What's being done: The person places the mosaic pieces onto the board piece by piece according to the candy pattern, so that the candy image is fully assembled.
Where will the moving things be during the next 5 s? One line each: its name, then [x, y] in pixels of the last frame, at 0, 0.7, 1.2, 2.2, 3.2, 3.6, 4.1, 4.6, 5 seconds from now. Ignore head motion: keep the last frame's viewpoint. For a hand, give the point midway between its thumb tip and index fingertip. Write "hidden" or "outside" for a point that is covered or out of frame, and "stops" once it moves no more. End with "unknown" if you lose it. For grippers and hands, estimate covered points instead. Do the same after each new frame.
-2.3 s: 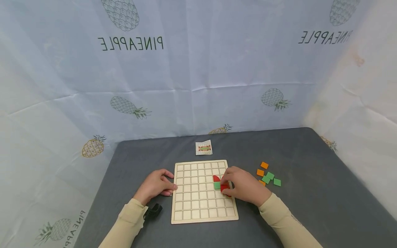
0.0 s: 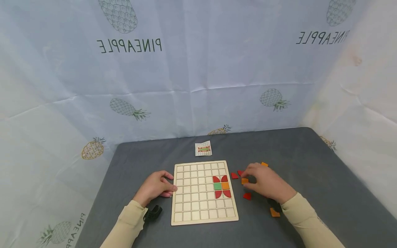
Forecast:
green square mosaic tile: hidden [277, 182] [277, 182] [246, 176] [210, 187] stops
right hand: [244, 186] [280, 186] [280, 188] [248, 181] [211, 190] [211, 190] [211, 190] [210, 190] [222, 185]

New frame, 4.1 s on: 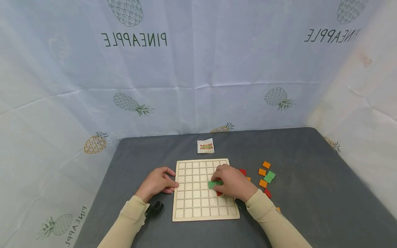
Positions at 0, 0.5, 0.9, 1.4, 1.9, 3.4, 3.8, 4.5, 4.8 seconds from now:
green square mosaic tile: [271, 175] [271, 175] [271, 175] [271, 175] [272, 175] [236, 168] [215, 177] [205, 185] [203, 185]
right hand: [213, 188] [212, 188] [224, 183] [261, 177] [274, 180] [238, 172] [218, 182] [206, 189] [205, 189]

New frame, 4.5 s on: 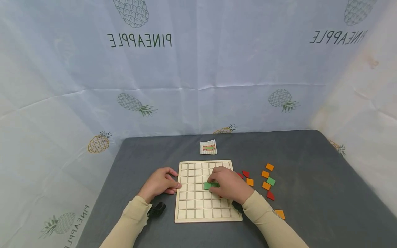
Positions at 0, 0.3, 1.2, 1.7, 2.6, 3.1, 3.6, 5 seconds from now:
green square mosaic tile: [271, 181] [271, 181] [271, 181] [271, 181] [272, 181] [273, 180] [272, 179] [199, 185]
right hand: [209, 190] [208, 190] [207, 190] [223, 186] [274, 187] [276, 187] [274, 185] [200, 188]

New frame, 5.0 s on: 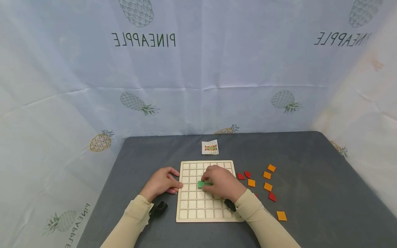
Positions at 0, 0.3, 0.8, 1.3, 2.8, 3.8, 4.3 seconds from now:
orange square mosaic tile: [272, 168] [272, 168] [272, 168] [272, 168] [272, 167] [272, 167] [258, 166]
right hand: [202, 188] [201, 189] [201, 190] [203, 188] [273, 169] [275, 171] [259, 170]

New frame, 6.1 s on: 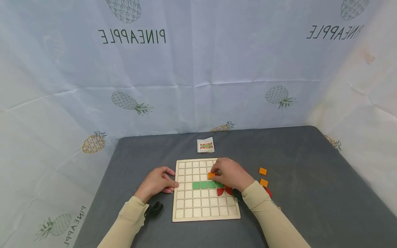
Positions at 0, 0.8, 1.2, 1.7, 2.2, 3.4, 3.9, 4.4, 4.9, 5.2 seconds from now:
orange square mosaic tile: [280, 209] [280, 209] [280, 209] [277, 210] [277, 209] [215, 188] [213, 190] stops
right hand: [211, 180] [215, 178] [247, 188] [273, 214] [277, 217] [214, 193] [212, 195] [211, 196] [212, 195] [220, 186]

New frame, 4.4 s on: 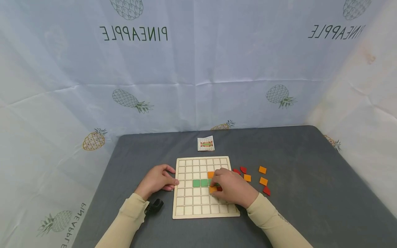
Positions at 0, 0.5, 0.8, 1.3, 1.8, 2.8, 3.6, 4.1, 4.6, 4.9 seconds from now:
orange square mosaic tile: [262, 169] [262, 169] [262, 169] [263, 169] [263, 170] [258, 168] [220, 166] [207, 173] [204, 175] [204, 175]
right hand: [212, 194] [213, 194] [221, 184] [256, 167] [265, 172] [259, 171] [220, 169] [206, 176] [204, 178] [203, 178]

